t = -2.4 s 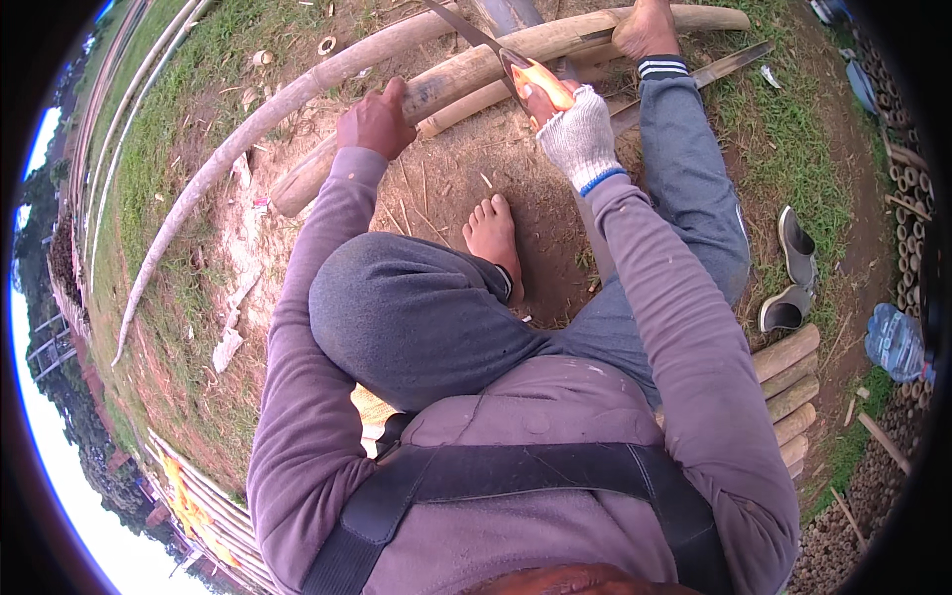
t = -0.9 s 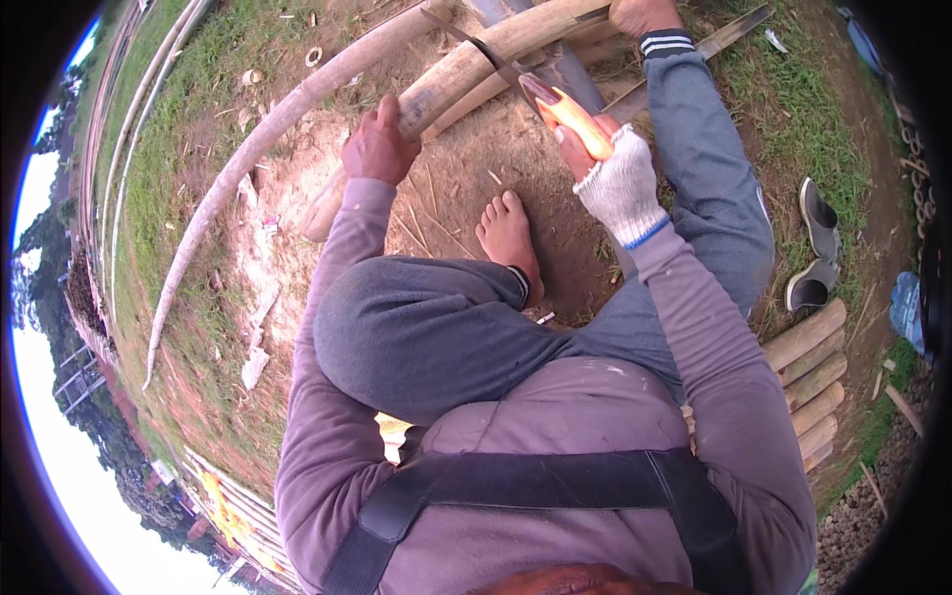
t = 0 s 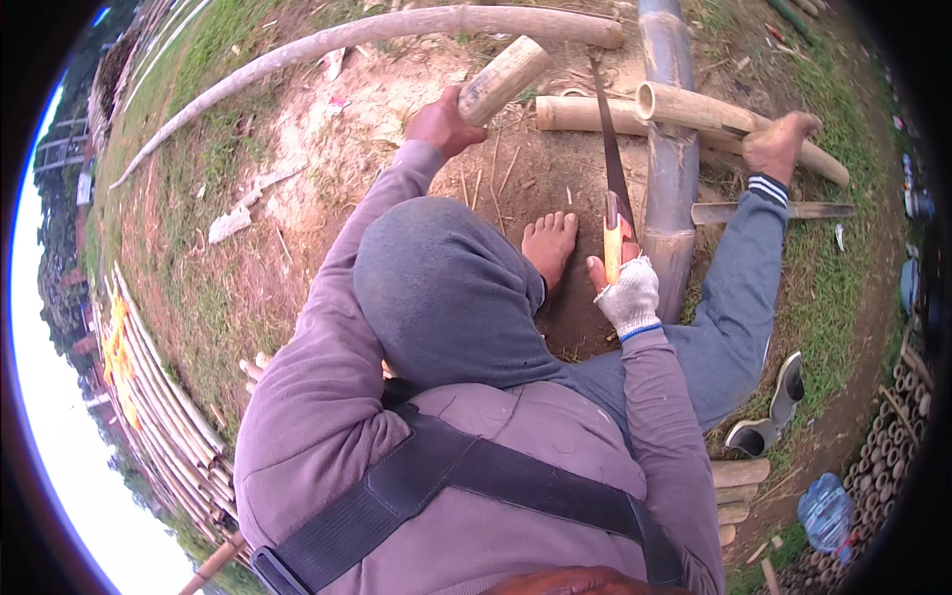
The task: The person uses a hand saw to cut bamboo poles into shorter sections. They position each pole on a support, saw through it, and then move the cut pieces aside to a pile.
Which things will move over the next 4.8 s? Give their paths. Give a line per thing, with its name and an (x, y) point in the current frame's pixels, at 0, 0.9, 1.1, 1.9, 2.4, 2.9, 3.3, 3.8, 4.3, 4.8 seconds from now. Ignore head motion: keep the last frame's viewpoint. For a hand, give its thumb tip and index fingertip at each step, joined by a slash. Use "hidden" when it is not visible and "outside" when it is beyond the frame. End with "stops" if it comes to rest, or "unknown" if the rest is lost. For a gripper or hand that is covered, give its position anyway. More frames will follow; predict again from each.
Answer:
hand saw with orange handle: (614, 176) (625, 227) (627, 236) (611, 180) (605, 190) (611, 197) stops
short bamboo piece: (473, 101) (262, 412) (303, 441) (317, 387) hidden hidden hidden hidden hidden hidden
bamboo section with a slot: (744, 125) (744, 125) (744, 125) (744, 125) (744, 125) (790, 168) (795, 303) (649, 576) (557, 593) (629, 593)
left hand: (483, 136)/(456, 95) (246, 396)/(236, 399) (284, 430)/(278, 435) (301, 352)/(272, 359) (579, 108)/(570, 59) (678, 162)/(670, 128) (662, 277)/(676, 211) (657, 234)/(704, 218) (661, 190)/(697, 174) (649, 204)/(683, 172)
right hand: (590, 257)/(615, 256) (638, 246)/(634, 237) (630, 241)/(636, 240) (617, 263)/(629, 254) (624, 279)/(632, 263) (669, 250)/(667, 241) (804, 286)/(788, 258) (688, 593)/(679, 582) (530, 579)/(524, 593) (634, 577)/(639, 590)

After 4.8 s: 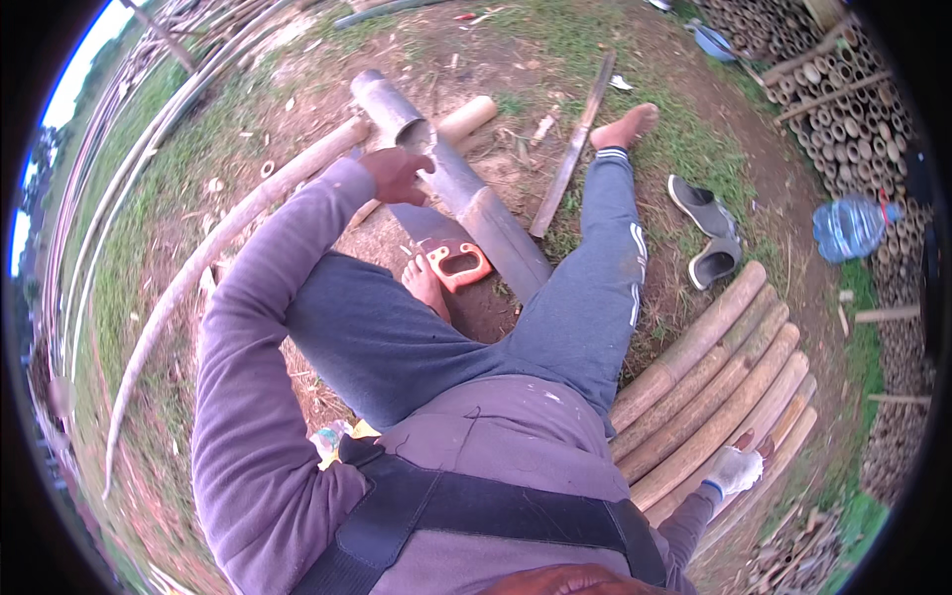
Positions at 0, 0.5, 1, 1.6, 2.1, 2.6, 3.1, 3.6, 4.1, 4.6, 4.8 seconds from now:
hand saw with orange handle: (431, 234) (431, 234) (431, 234) (421, 237) (520, 97) (664, 135) (714, 245) (675, 219) stops
long bamboo pole: (201, 256) (201, 256) (201, 256) (201, 256) (222, 250) (237, 250) (229, 264) (242, 310) (282, 340) (286, 367) (299, 353)
left hand: (423, 204)/(430, 168) (412, 217)/(412, 189) (372, 179)/(361, 153) (329, 208)/(317, 201) (323, 175)/(309, 149) (334, 178)/(324, 155) (315, 168)/(306, 134) (331, 223)/(318, 178) (378, 270)/(365, 232) (277, 374)/(260, 330) (287, 355)/(274, 326)
right hand: (755, 433)/(773, 435) (572, 234)/(581, 215) (478, 295)/(462, 263) (456, 310)/(467, 291) (521, 174)/(528, 165) (667, 175)/(671, 170) (688, 298)/(695, 304) (468, 181)/(476, 158) (398, 213)/(412, 211) (390, 223)/(401, 212) (415, 195)/(424, 188)

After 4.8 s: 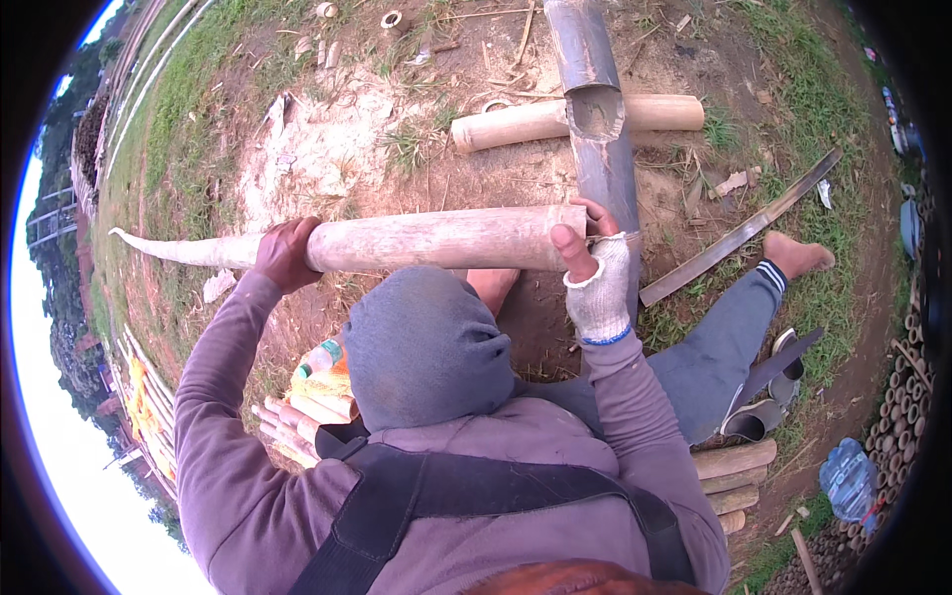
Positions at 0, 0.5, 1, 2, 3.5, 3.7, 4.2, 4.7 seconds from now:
long bamboo pole: (342, 244) (637, 104) (564, 64) (367, 114) (532, 103) (508, 107) (586, 99) (854, 249)
thin flat bamboo strip: (748, 231) (748, 231) (748, 231) (748, 231) (748, 231) (748, 231) (750, 248) (802, 234)
left hand: (322, 266)/(320, 231) (729, 128)/(722, 87) (573, 49)/(563, 2) (353, 89)/(341, 125) (374, 159)/(355, 133) (387, 142)/(362, 122) (457, 132)/(442, 84) (647, 256)/(666, 202)
right hand: (556, 226)/(574, 199) (744, 289)/(745, 284) (710, 263)/(715, 263) (698, 85)/(684, 88) (815, 127)/(799, 127) (765, 156)/(765, 174) (712, 252)/(705, 255) (697, 241)/(713, 228)

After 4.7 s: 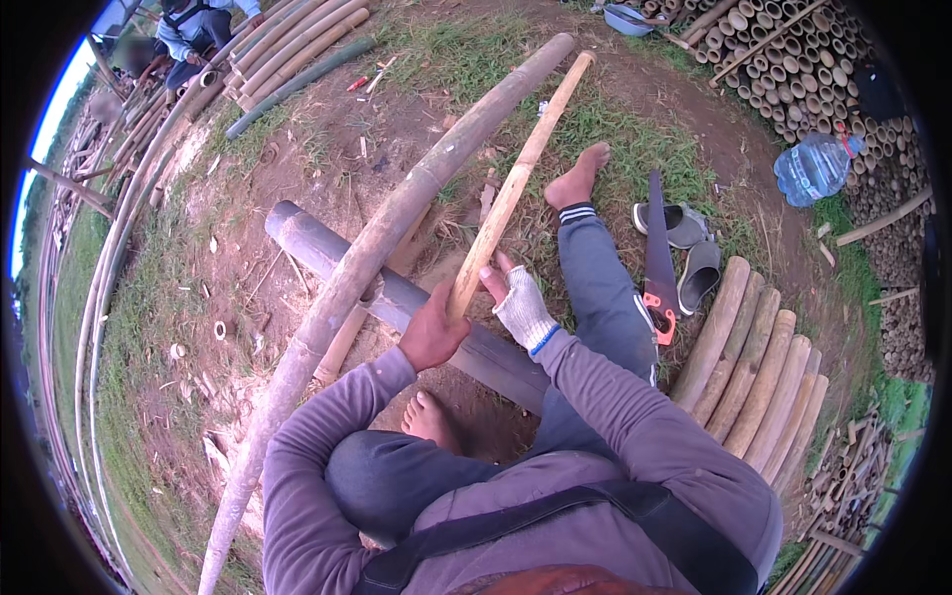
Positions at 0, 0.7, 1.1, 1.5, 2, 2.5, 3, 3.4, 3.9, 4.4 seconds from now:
hand saw with orange handle: (659, 265) (659, 265) (659, 265) (659, 265) (659, 265) (656, 266) (668, 267) (636, 238) (510, 257) (477, 230)
thin flat bamboo strip: (513, 186) (487, 112) (489, 107) (484, 106) (472, 109) (455, 129) (422, 161) (396, 194) stops
left hand: (471, 321)/(450, 278) (446, 169)/(435, 139) (445, 164)/(432, 138) (448, 162)/(435, 136) (437, 161)/(421, 143) (436, 161)/(420, 153) (418, 172)/(408, 156) (417, 171)/(411, 152) (426, 171)/(419, 152) (427, 169)/(422, 146)
right hand: (486, 274)/(491, 251) (580, 297)/(610, 273) (581, 292)/(611, 268) (579, 292)/(611, 267) (635, 270)/(634, 273) (644, 323)/(649, 329) (670, 299)/(677, 300) (691, 300)/(695, 282) (565, 308)/(571, 295) (522, 282)/(532, 279)

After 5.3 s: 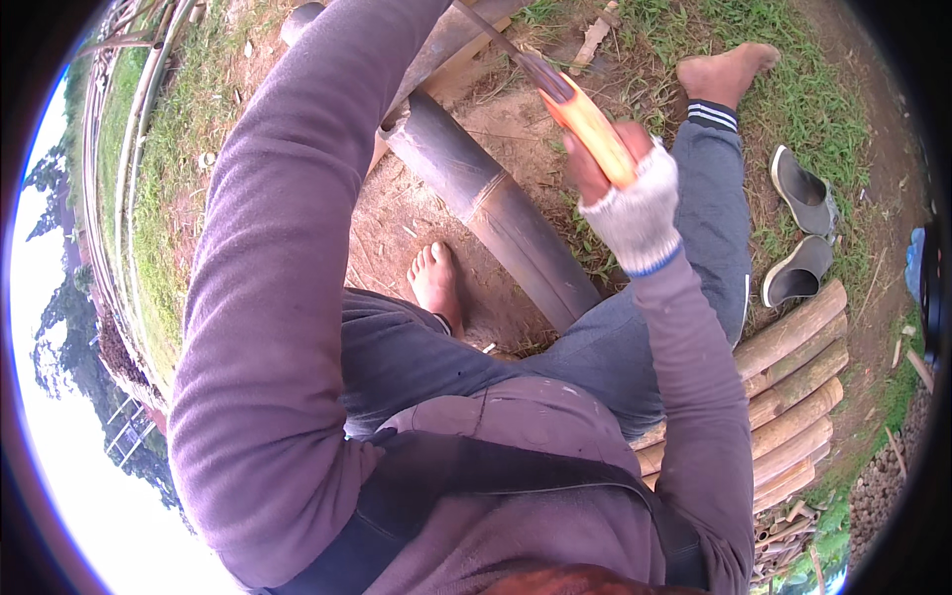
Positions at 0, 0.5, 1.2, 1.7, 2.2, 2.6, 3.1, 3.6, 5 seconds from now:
hand saw with orange handle: (524, 59) (747, 313) (771, 349) (517, 294) (329, 339) (347, 352) (542, 246) (398, 314) (398, 314)
long bamboo pole: (419, 71) (419, 71) (350, 120) (303, 185) (285, 218) (286, 210) (252, 272) (252, 272) (298, 319)
thin flat bamboo strip: outside outside (812, 169) stops
left hand: outside (640, 25)/outside (393, 120)/(356, 69) (323, 201)/(300, 164) (288, 248)/(270, 222) (290, 241)/(264, 210) (369, 322)/(346, 312) (257, 309)/(250, 309) (317, 332)/(294, 309)
right hand: (568, 144)/(589, 140) (708, 405)/(722, 403) (743, 402)/(738, 400) (638, 364)/(653, 357) (514, 328)/(529, 324) (517, 333)/(532, 324) (540, 217)/(577, 201) (436, 207)/(413, 163) (529, 101)/(458, 64)

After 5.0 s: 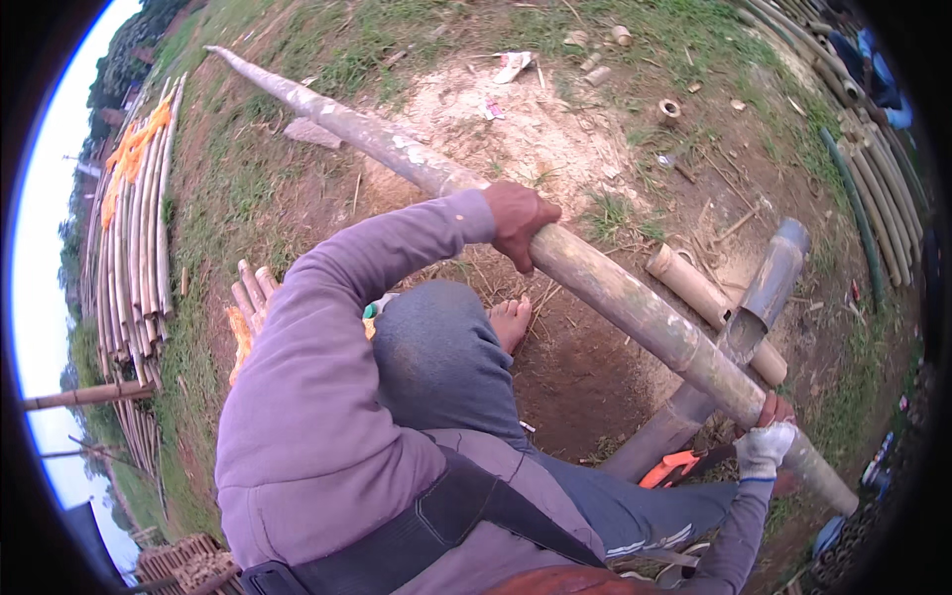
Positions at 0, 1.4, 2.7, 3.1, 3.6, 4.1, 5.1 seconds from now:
hand saw with orange handle: (699, 463) (712, 461) (735, 388) (724, 389) (724, 388) (750, 344) (714, 369)
long bamboo pole: (543, 245) (632, 225) (630, 227) (628, 223) (630, 226) (635, 231) (626, 231)
left hand: (525, 269)/(540, 226) (589, 237)/(610, 195) (592, 236)/(609, 200) (588, 230)/(604, 196) (587, 232)/(608, 194) (598, 234)/(609, 203) (588, 227)/(601, 206)
right hand: (742, 421)/(772, 392) (648, 446)/(661, 464) (691, 432)/(708, 417) (681, 431)/(699, 418) (680, 429)/(701, 418) (716, 385)/(731, 374) (681, 438)/(697, 424)

